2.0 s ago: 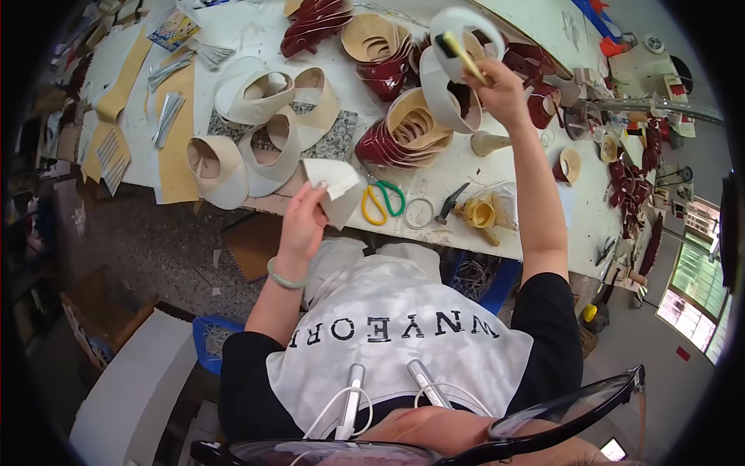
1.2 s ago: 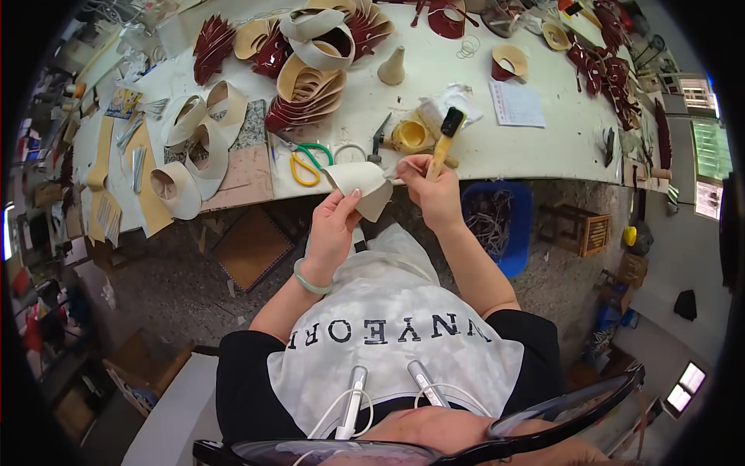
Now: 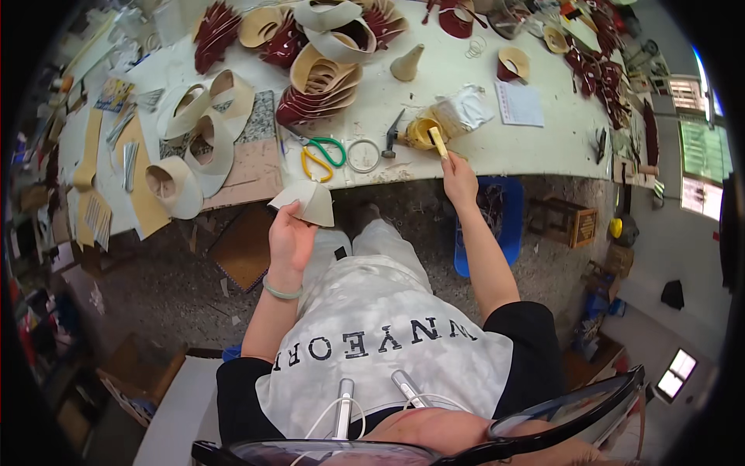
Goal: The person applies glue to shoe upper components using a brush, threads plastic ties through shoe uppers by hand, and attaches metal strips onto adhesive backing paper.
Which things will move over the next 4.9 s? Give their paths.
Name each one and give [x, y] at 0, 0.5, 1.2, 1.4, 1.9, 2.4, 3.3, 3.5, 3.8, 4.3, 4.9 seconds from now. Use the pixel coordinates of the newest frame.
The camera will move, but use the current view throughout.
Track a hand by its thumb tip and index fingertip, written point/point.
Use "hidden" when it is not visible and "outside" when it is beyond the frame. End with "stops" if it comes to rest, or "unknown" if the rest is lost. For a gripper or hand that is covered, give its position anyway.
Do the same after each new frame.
wooden-handled glue brush: [439, 142] [433, 147] [393, 156] [369, 185] [368, 186] [359, 193] [421, 153] [418, 135] [421, 131] [411, 121] [435, 117]
white shoe upper: [306, 202] [330, 170] [341, 165] [341, 163] [341, 164] [331, 164] [338, 166] [352, 179] [351, 180] [344, 184] [325, 170]
left hand: [294, 201]/[304, 189] [316, 171]/[325, 158] [331, 168]/[349, 154] [330, 169]/[348, 155] [321, 174]/[341, 159] [319, 172]/[338, 155] [305, 167]/[335, 150] [315, 171]/[350, 159] [316, 177]/[349, 163] [310, 182]/[340, 167] [303, 177]/[328, 159]
right hand: [445, 158]/[447, 156] [441, 167]/[441, 170] [406, 184]/[407, 170] [394, 198]/[394, 183] [391, 203]/[392, 188] [385, 206]/[385, 189] [417, 182]/[415, 169] [405, 160]/[394, 150] [399, 159]/[391, 145] [391, 145]/[379, 134] [376, 151]/[392, 122]

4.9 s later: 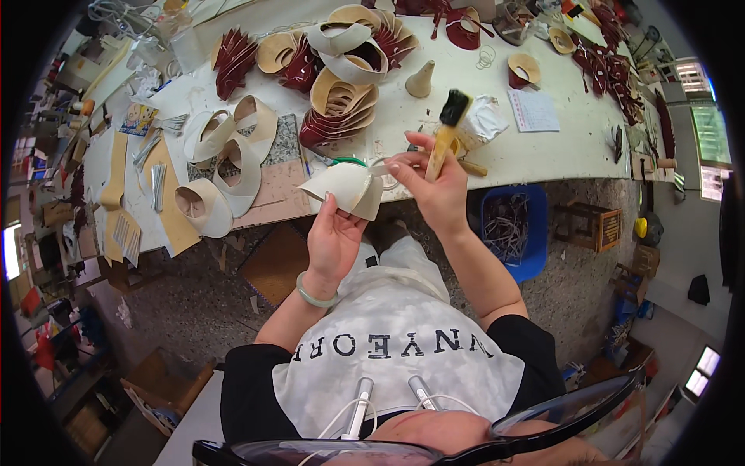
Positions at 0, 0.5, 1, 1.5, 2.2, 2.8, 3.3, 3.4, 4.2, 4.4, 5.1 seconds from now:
wooden-handled glue brush: [446, 132] [382, 185] [378, 193] [405, 174] [404, 132] [403, 128] [398, 130] [397, 133] [405, 139] [397, 141] [458, 157]
white shoe upper: [347, 189] [334, 174] [327, 172] [333, 171] [355, 183] [354, 182] [353, 184] [351, 185] [354, 178] [358, 182] [350, 183]
left hand: [326, 196]/[349, 178] [325, 185]/[347, 163] [322, 179]/[343, 158] [349, 183]/[344, 160] [360, 196]/[361, 178] [354, 194]/[359, 174] [350, 198]/[356, 176] [351, 200]/[357, 177] [355, 196]/[357, 171] [351, 193]/[358, 172] [334, 186]/[344, 167]
right hand: [393, 168]/[406, 139] [378, 190]/[390, 152] [370, 197]/[396, 144] [380, 199]/[393, 150] [373, 180]/[391, 135] [376, 178]/[392, 138] [371, 179]/[389, 139] [370, 179]/[389, 138] [376, 184]/[392, 146] [383, 185]/[396, 149] [464, 174]/[469, 169]

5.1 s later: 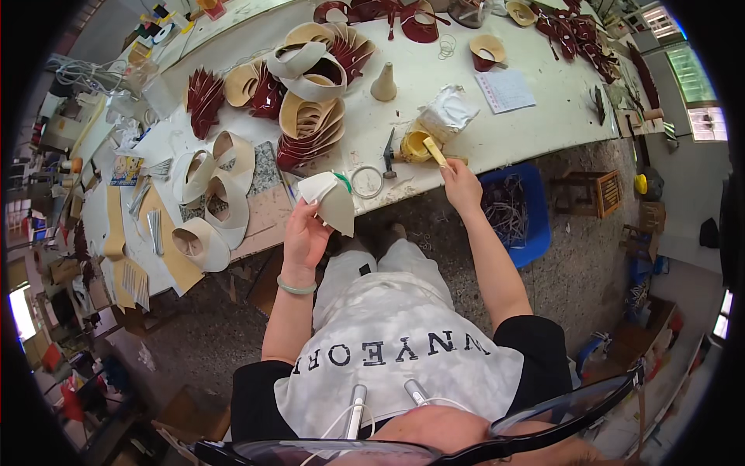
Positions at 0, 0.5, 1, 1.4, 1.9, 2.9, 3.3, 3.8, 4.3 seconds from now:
wooden-handled glue brush: [435, 153] [429, 157] [384, 169] [384, 142] [350, 173] [332, 179] [331, 170] [309, 179] [286, 182]
white shoe upper: [329, 199] [352, 178] [363, 167] [340, 167] [308, 173] [295, 187] [286, 200] [283, 196] [294, 217]
left hand: [313, 205]/[321, 184] [335, 175]/[345, 164] [338, 168]/[349, 156] [314, 175]/[320, 152] [268, 184]/[282, 164] [250, 198]/[262, 178] [247, 207]/[258, 187] [249, 201]/[258, 182] [302, 231]/[285, 217]
right hand: [444, 168]/[449, 163] [440, 171]/[442, 170] [408, 188]/[410, 178] [401, 164]/[402, 153] [380, 189]/[373, 177] [356, 193]/[348, 184] [352, 183]/[347, 178] [320, 210]/[311, 185] [297, 198]/[299, 186]

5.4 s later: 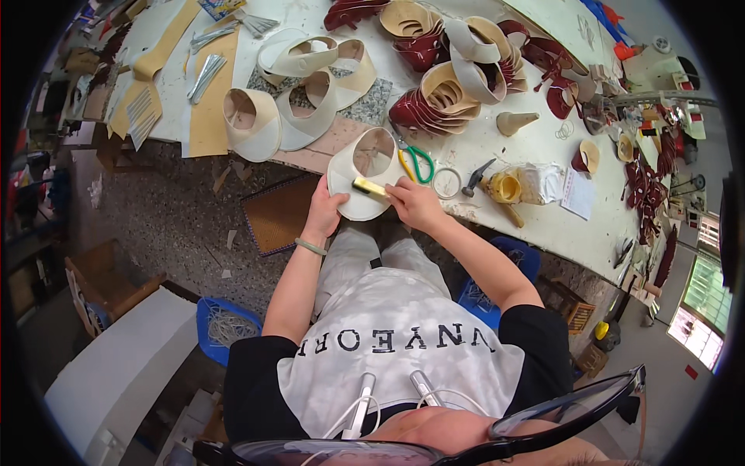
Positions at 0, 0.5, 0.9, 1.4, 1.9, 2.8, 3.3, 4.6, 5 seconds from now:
wooden-handled glue brush: [371, 188] [374, 163] [373, 181] [422, 173] [512, 198] [505, 195] [481, 175] [436, 160] [449, 162]
white shoe upper: [363, 174] [360, 173] [353, 168] [381, 161] [410, 159] [474, 152] [438, 144] [400, 180] [409, 175]
left hand: [348, 197]/[343, 170] [346, 193]/[342, 164] [333, 188]/[330, 163] [353, 164]/[362, 149] [381, 155]/[394, 147] [462, 162]/[474, 158] [421, 151]/[442, 146] [359, 149]/[386, 151] [410, 203]/[413, 173]
right hand: [396, 190]/[394, 188] [392, 176]/[392, 172] [395, 190]/[392, 183] [408, 183]/[423, 173] [497, 210]/[508, 213] [506, 213]/[503, 213] [483, 195]/[483, 195] [426, 199]/[430, 178] [457, 190]/[466, 184]

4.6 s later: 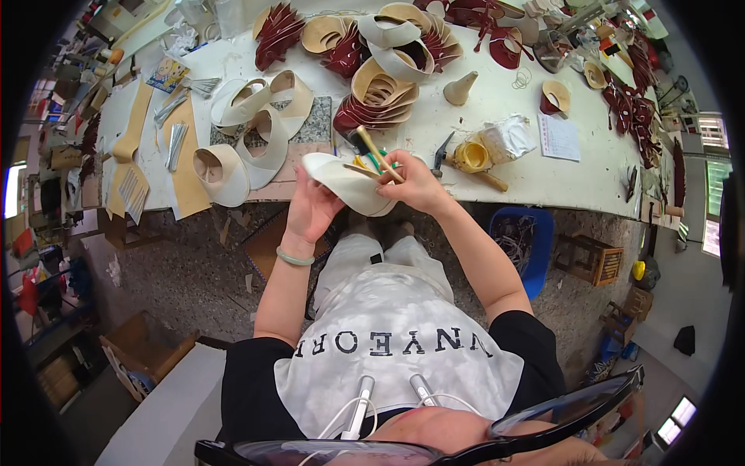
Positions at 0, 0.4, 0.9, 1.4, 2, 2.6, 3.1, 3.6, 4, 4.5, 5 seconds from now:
wooden-handled glue brush: [377, 154] [387, 152] [407, 146] [417, 154] [382, 198] [418, 168] [434, 202] [411, 198] [474, 160] [460, 175] [469, 155]
white shoe upper: [350, 184] [355, 177] [364, 172] [349, 171] [352, 170] [370, 185] [381, 193] [401, 190] [403, 196] [430, 172] [448, 176]
left hand: [303, 169]/[332, 162] [363, 202]/[360, 173] [374, 207]/[371, 175] [360, 198]/[352, 162] [364, 209]/[359, 157] [352, 222]/[358, 166] [357, 228]/[375, 173] [376, 226]/[392, 175] [377, 210]/[393, 180] [414, 202]/[427, 161] [422, 207]/[444, 162]
right hand: [379, 194]/[379, 173] [403, 175]/[413, 167] [423, 165]/[426, 158] [435, 173]/[437, 167] [412, 205]/[412, 201] [442, 182]/[443, 168] [459, 203]/[456, 192] [442, 197]/[438, 187] [481, 173]/[483, 174] [475, 199]/[474, 194] [490, 170]/[490, 163]

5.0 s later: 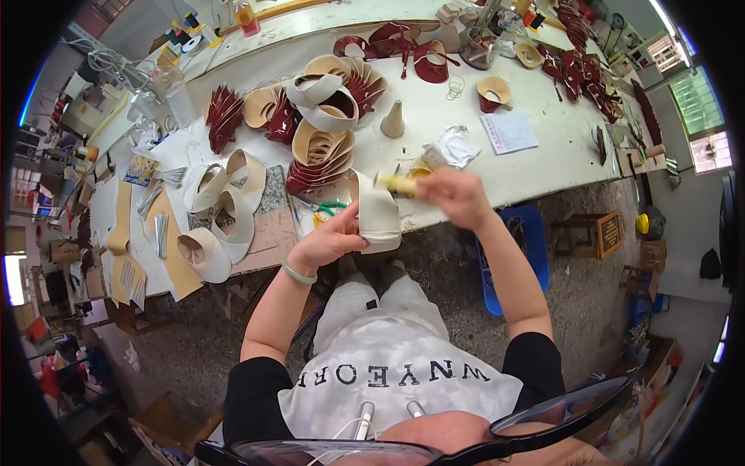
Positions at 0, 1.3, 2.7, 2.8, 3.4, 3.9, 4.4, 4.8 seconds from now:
wooden-handled glue brush: [398, 184] [367, 208] [420, 207] [414, 213] [378, 172] [297, 63] [385, 151] [469, 195]
white shoe upper: [376, 211] [335, 205] [278, 227] [269, 218] [193, 201] stops
white shoe upper: [313, 90] [313, 90] [313, 90] [313, 90] [313, 90] [299, 75] [345, 192] [403, 211]
left hand: [367, 245]/[380, 198] [327, 217]/[327, 184] [269, 242]/[264, 212] [260, 233]/[255, 204] [197, 231]/[192, 223] [256, 246]/[257, 240] [335, 205]/[338, 203] [325, 239]/[333, 249]
right hand: [423, 191]/[421, 184] [393, 221]/[392, 212] [429, 220]/[434, 221] [424, 224]/[428, 225] [371, 191]/[379, 175] [299, 86]/[307, 81] [355, 187]/[356, 184] [437, 208]/[436, 212]

